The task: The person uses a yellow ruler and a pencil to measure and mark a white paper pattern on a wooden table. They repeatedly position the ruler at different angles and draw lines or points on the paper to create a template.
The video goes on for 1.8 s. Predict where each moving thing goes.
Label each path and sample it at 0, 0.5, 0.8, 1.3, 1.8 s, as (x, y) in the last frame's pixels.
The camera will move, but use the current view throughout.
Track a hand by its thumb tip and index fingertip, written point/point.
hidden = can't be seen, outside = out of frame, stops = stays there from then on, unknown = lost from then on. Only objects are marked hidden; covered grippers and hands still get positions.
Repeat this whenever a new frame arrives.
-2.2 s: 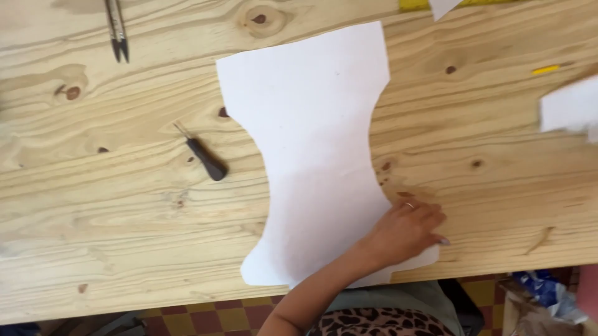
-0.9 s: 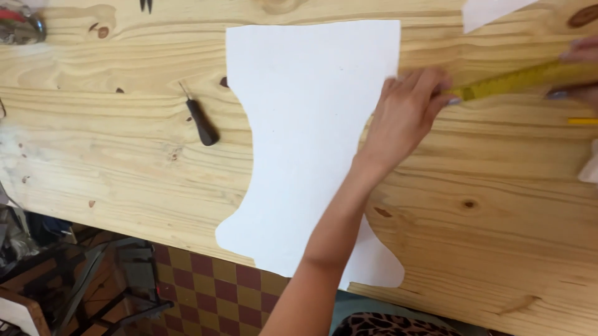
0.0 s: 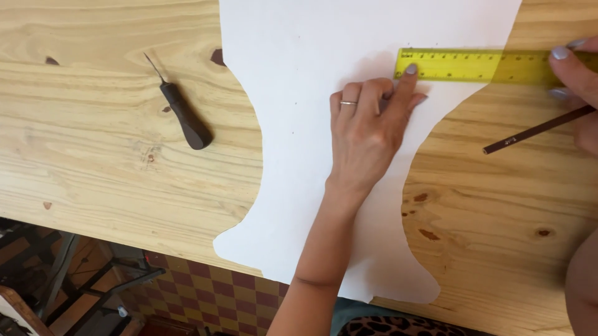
yellow ruler: (542, 68) (551, 65) (550, 70) (555, 73) (554, 74)
dark brown pencil: (551, 125) (553, 129) (555, 130) (565, 135) (564, 134)
right hand: (557, 72)/(569, 48) (580, 110)/(565, 60) (570, 105)/(564, 64) (566, 89)/(567, 65) (565, 88)/(562, 67)

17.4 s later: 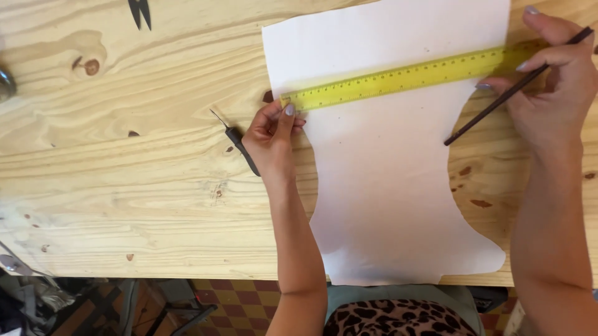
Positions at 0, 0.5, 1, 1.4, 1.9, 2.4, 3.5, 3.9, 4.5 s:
yellow ruler: (416, 77) (413, 67) (407, 67) (406, 67) (405, 67) (404, 67) (403, 69) stops
dark brown pencil: (519, 87) (513, 109) (504, 100) (505, 96) (503, 96) (542, 56) (479, 33) (480, 38) (475, 35)
left hand: (289, 105)/(285, 99) (345, 103)/(325, 80) (350, 106)/(331, 80) (350, 104)/(331, 80) (366, 115)/(347, 79) (371, 113)/(350, 78) (368, 123)/(348, 77) (369, 132)/(349, 77) (374, 137)/(349, 79)
right hand: (482, 74)/(531, 63) (502, 59)/(521, 35) (502, 55)/(524, 68) (499, 53)/(522, 67) (500, 51)/(521, 65) (557, 50)/(524, 33) (440, 30)/(445, 41) (439, 34)/(442, 42) (439, 38)/(447, 40)

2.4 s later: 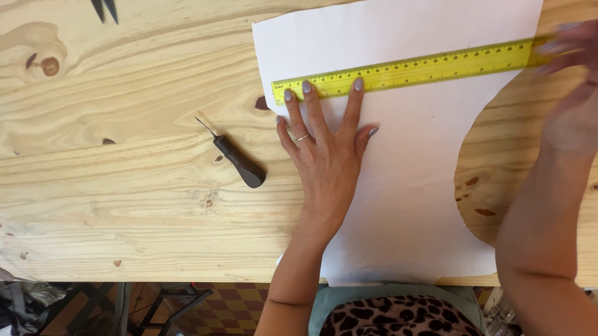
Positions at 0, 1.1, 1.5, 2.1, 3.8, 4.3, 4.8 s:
yellow ruler: (420, 70) (417, 71) (418, 72) (413, 72) (413, 83) (405, 77) (405, 75)
dark brown pencil: (572, 58) (505, 31) (505, 36) (498, 30) (464, 28) (454, 89) (431, 81)
left hand: (379, 119)/(357, 82) (374, 127)/(355, 81) (374, 137)/(356, 81) (380, 141)/(357, 84) stops
right hand: (593, 54)/(552, 29) (460, 25)/(465, 37) (458, 29)/(461, 38) (456, 32)/(465, 35) (427, 37)/(424, 24) (408, 60)/(416, 54) (378, 63)/(378, 58)

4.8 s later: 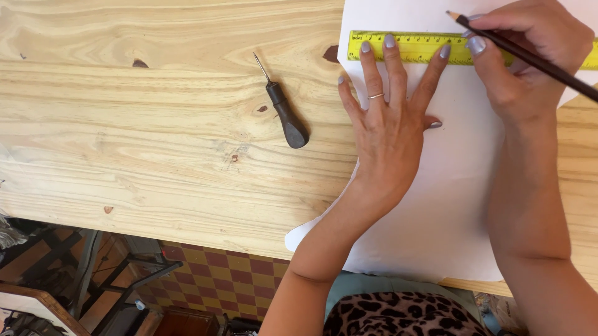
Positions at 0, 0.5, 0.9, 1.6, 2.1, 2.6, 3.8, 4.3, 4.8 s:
yellow ruler: (495, 51) (493, 48) (490, 50) (501, 54) (509, 48) (538, 56) (523, 49) (525, 45) (541, 44)
dark brown pencil: (533, 59) (524, 23) (500, 19) (578, 91) (537, 90) (551, 92) (541, 91) (542, 88) hidden
left hand: (436, 124)/(443, 49) (437, 123)/(442, 49) (435, 123)/(433, 52) (441, 114)/(426, 55) (447, 99)/(436, 52) (451, 100)/(460, 67) (453, 96)/(462, 57) stops
right hand: (477, 29)/(477, 24) (466, 24)/(453, 26) (432, 25)/(414, 26) (556, 43)/(533, 22) (505, 61)/(518, 51) (515, 59)/(541, 48) (526, 57)/(521, 53) (525, 55)/(523, 52) (583, 36)/outside

